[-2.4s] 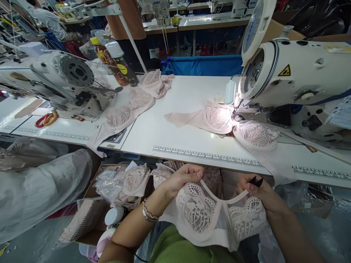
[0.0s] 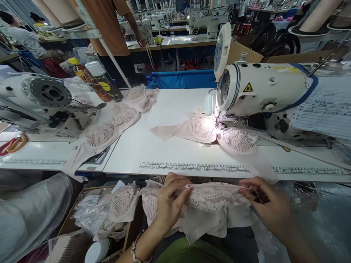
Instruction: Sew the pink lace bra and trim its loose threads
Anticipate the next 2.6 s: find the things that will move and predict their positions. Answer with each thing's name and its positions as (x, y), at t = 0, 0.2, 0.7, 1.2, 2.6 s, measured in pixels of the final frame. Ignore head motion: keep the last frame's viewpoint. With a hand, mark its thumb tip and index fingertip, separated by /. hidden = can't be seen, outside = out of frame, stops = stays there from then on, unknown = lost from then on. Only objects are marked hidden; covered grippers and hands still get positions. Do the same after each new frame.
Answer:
pink lace bra: (215, 207) (216, 206) (229, 225) (236, 215) (232, 216)
black thread snips: (258, 195) (260, 193) (245, 208) (267, 199) (254, 192)
left hand: (191, 186)/(193, 186) (194, 188)/(194, 187) (235, 215)/(228, 212) (234, 201)/(224, 208) (255, 194)/(241, 202)
right hand: (240, 187)/(241, 186) (243, 188)/(246, 194) (230, 203)/(237, 210) (249, 196)/(252, 203) (247, 188)/(242, 188)

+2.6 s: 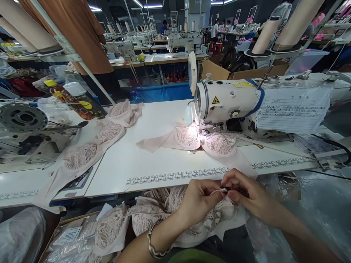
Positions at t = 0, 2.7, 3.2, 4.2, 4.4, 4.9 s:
black thread snips: (233, 190) (220, 139) (215, 144) (212, 144) stops
left hand: (232, 192)/(224, 202) (195, 143)/(195, 147) (195, 141)/(198, 143) (193, 137)/(196, 142) stops
right hand: (226, 188)/(224, 189) (217, 135)/(215, 135) (219, 143)/(204, 140) (212, 142)/(202, 139) (213, 142)/(202, 139) (213, 142)/(208, 142)

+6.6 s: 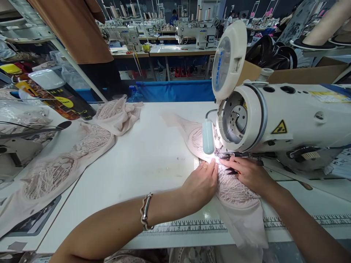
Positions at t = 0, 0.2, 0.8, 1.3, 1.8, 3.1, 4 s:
pink lace bra: (222, 174) (222, 173) (219, 176) (212, 176) (211, 186) (196, 161) (195, 153)
black thread snips: (232, 171) (232, 172) (230, 172) (229, 173) (228, 173) (234, 178) (233, 179)
left hand: (212, 177)/(218, 163) (215, 176)/(218, 163) (208, 167)/(214, 161) (206, 158)/(212, 161) (213, 166)/(215, 166) (209, 164)/(209, 167) (209, 163)/(207, 168)
right hand: (241, 168)/(220, 161) (241, 167)/(220, 160) (236, 166)/(218, 161) (234, 166)/(218, 160) (232, 166)/(218, 162) (238, 168)/(217, 164) (242, 169)/(219, 165)

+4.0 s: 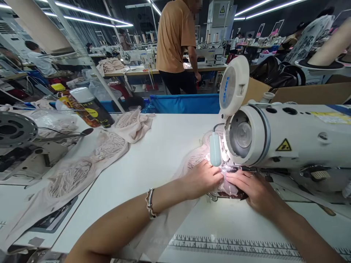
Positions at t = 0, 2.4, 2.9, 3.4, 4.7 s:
pink lace bra: (202, 164) (194, 153) (196, 151) (208, 196) outside
black thread snips: (242, 195) hidden hidden hidden outside
left hand: (217, 176)/(214, 181) (215, 169)/(217, 167) (214, 169)/(216, 166) unknown

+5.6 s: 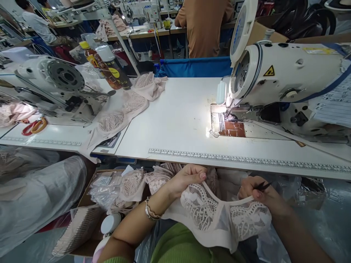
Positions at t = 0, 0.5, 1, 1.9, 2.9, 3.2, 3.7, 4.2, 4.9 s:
pink lace bra: (219, 218) (208, 218) (249, 215) (229, 192) (237, 193) (248, 214) (248, 204) (251, 203) (258, 204)
black thread snips: (262, 187) (244, 210) (263, 204) (266, 193) (305, 196) (265, 197) (291, 192) (298, 190) (309, 192)
left hand: (209, 174)/(191, 180) (231, 178)/(206, 177) (240, 213)/(240, 193) (211, 175)/(208, 175) (219, 185)/(215, 178) (254, 198)/(244, 202) (250, 188)/(237, 194) (249, 186)/(239, 194) (252, 188)/(248, 192)
right hand: (251, 191)/(258, 200) (239, 226)/(242, 224) (237, 194)/(242, 207) (261, 184)/(249, 181) (274, 190)/(279, 199) (245, 191)/(249, 197) (265, 185)/(265, 192) (272, 178)/(280, 189) (275, 180)/(280, 192)

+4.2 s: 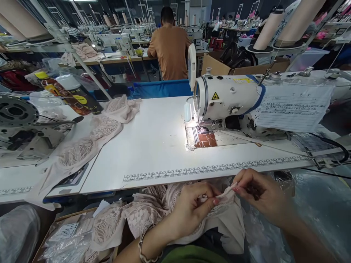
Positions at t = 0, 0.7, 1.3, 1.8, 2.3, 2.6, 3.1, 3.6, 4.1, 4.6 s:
black thread snips: (254, 191) (261, 190) (257, 186) (248, 189) (246, 190) (245, 188) (243, 189) (240, 189) (237, 189) (233, 176)
left hand: (219, 197)/(212, 208) (221, 198)/(218, 204) (229, 188)/(225, 196) (228, 193)/(229, 195) (227, 189)/(225, 194) (227, 190)/(225, 193) (226, 191)/(226, 192) (230, 185)/(227, 191) (229, 190)/(224, 195) (229, 189)/(220, 185)
right hand: (234, 185)/(243, 193) (237, 186)/(243, 196) (235, 180)/(239, 188) (233, 183)/(235, 191) (229, 185)/(232, 192) (228, 185)/(232, 193) (230, 184)/(231, 193) (239, 177)/(238, 189) (225, 184)/(225, 188) (230, 174)/(227, 184)

